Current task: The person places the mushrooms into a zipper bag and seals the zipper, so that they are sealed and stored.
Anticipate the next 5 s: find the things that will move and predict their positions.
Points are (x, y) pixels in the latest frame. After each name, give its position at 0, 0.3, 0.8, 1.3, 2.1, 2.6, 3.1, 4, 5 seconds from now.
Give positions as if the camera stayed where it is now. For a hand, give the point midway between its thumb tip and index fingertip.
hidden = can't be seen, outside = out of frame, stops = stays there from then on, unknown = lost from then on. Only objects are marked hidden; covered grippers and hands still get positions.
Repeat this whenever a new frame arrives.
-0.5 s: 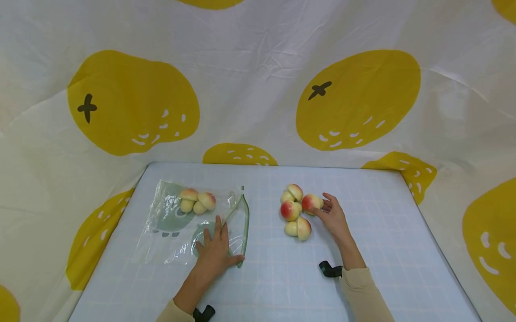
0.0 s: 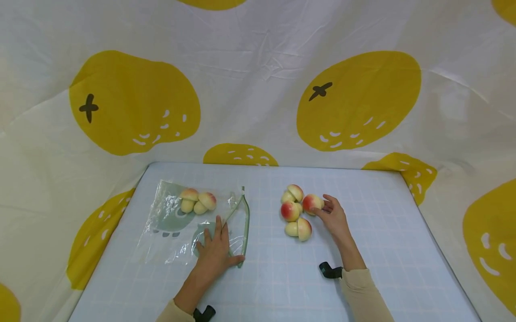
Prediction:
red-capped toy mushroom: (313, 204) (314, 203) (311, 199) (298, 200) (266, 206) (256, 210) (248, 215) (239, 215) (230, 210)
right hand: (318, 202) (320, 201) (317, 197) (302, 197) (270, 205) (258, 209) (249, 214) (239, 213) (234, 213)

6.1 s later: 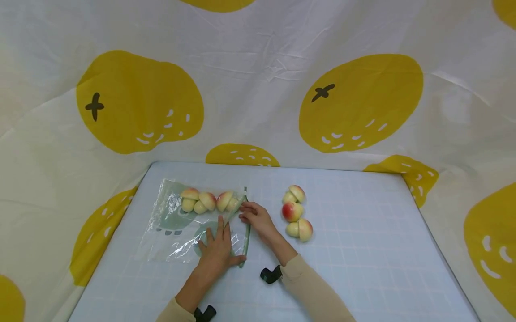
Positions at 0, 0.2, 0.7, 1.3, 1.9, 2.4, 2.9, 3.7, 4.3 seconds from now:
red-capped toy mushroom: (227, 201) (227, 201) (222, 199) (213, 197) stops
right hand: (240, 210) (240, 211) (235, 208) (228, 209) (245, 213) (254, 211) (275, 208) (309, 215) (306, 225)

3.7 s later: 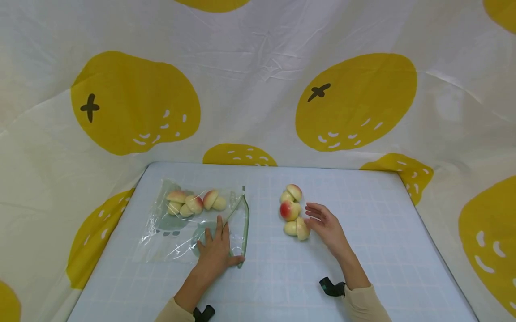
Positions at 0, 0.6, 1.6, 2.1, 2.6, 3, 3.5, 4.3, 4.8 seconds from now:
red-capped toy mushroom: (298, 229) (298, 229) (295, 228) (295, 228) (295, 228) (296, 227) (285, 222) (259, 215) (244, 215)
right hand: (306, 214) (304, 224) (302, 226) (301, 226) (301, 227) (301, 226) (289, 221) (261, 214) (246, 212)

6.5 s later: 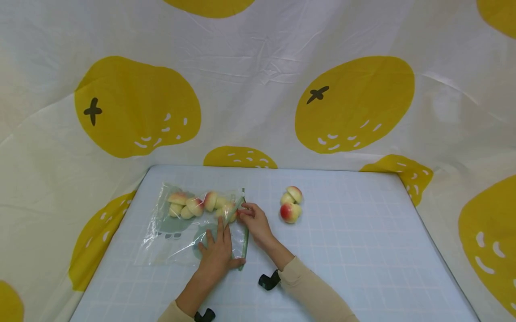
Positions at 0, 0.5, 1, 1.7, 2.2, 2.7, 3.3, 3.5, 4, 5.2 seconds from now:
red-capped toy mushroom: (227, 213) (219, 210) (212, 214) (205, 214) stops
right hand: (238, 212) (236, 214) (231, 215) (226, 215) (243, 218) (256, 217) (275, 209) (286, 205) (298, 204) (294, 210)

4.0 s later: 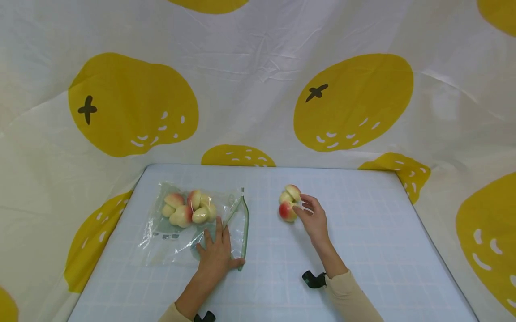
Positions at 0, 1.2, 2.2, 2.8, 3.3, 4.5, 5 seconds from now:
red-capped toy mushroom: (289, 211) (289, 210) (287, 212) (274, 213) (259, 212) (237, 211) (228, 209)
right hand: (297, 203) (293, 209) (292, 211) (280, 212) (264, 211) (238, 214) (231, 213)

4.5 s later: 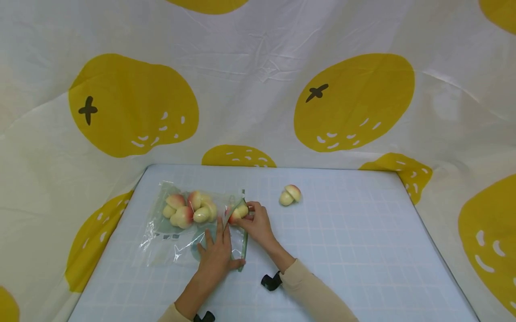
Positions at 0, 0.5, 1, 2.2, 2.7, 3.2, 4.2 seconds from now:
red-capped toy mushroom: (237, 212) (228, 209) (221, 202) stops
right hand: (238, 214) (231, 214) (223, 218) (254, 214) (277, 205) (297, 187) (294, 189)

